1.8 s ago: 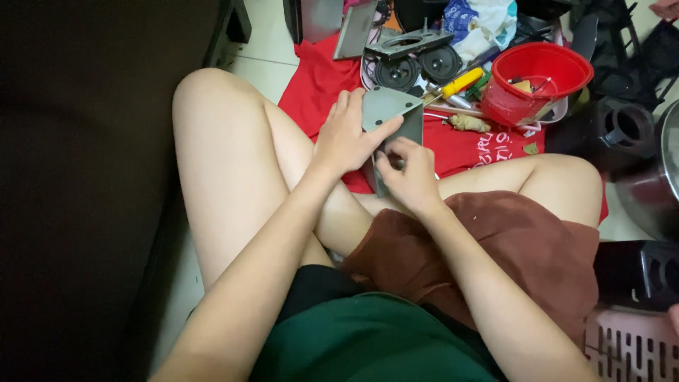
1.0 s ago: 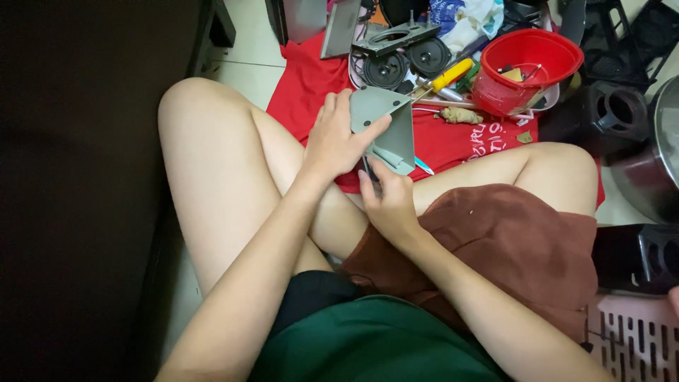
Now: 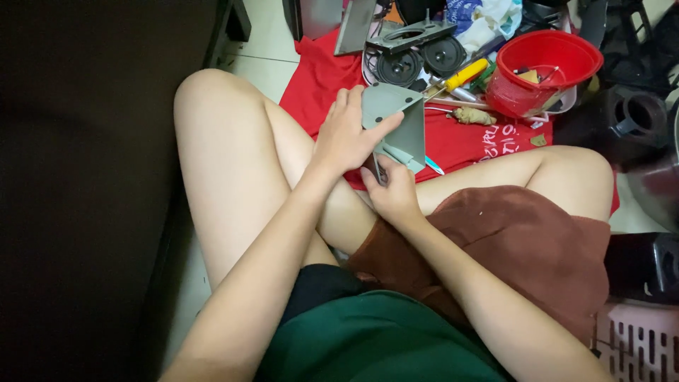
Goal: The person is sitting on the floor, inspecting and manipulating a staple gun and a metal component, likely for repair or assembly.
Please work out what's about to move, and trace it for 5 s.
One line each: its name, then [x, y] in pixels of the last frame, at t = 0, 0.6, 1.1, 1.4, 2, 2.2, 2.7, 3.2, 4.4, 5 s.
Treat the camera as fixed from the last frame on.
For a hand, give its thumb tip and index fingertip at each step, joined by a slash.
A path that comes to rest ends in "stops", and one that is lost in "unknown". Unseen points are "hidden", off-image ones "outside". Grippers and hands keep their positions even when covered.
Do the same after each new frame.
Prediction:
right hand: [365, 174]/[365, 167] [352, 178]/[357, 160] [352, 173]/[357, 160] [358, 170]/[362, 152] [359, 180]/[362, 156] [365, 173]/[375, 141] [360, 183]/[375, 142] [368, 170]/[372, 145] [343, 172]/[351, 154] [348, 170]/[355, 163]

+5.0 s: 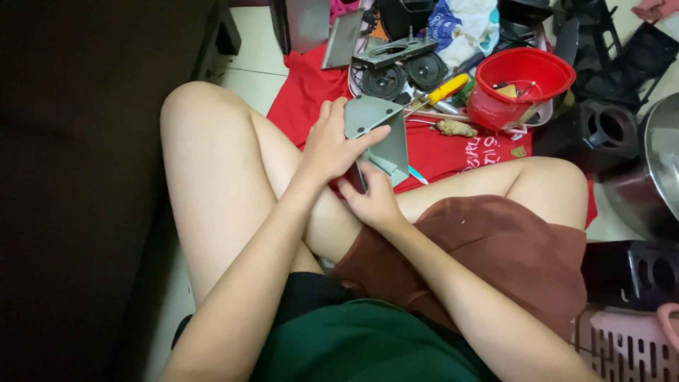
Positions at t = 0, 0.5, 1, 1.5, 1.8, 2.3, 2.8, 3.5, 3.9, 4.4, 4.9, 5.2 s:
left hand: [390, 134]/[349, 103] [344, 103]/[345, 110] [346, 108]/[342, 125] [343, 111]/[354, 107] [358, 104]/[349, 124] [368, 110]/[348, 120] stops
right hand: [337, 180]/[343, 174] [335, 194]/[348, 155] [338, 195]/[345, 164] [330, 194]/[344, 159] [332, 184]/[349, 156] [332, 175]/[350, 145] [331, 192]/[350, 169] [329, 181]/[349, 155] [328, 186]/[350, 154] [332, 177]/[355, 154] [335, 178]/[353, 151] [332, 184]/[349, 159]

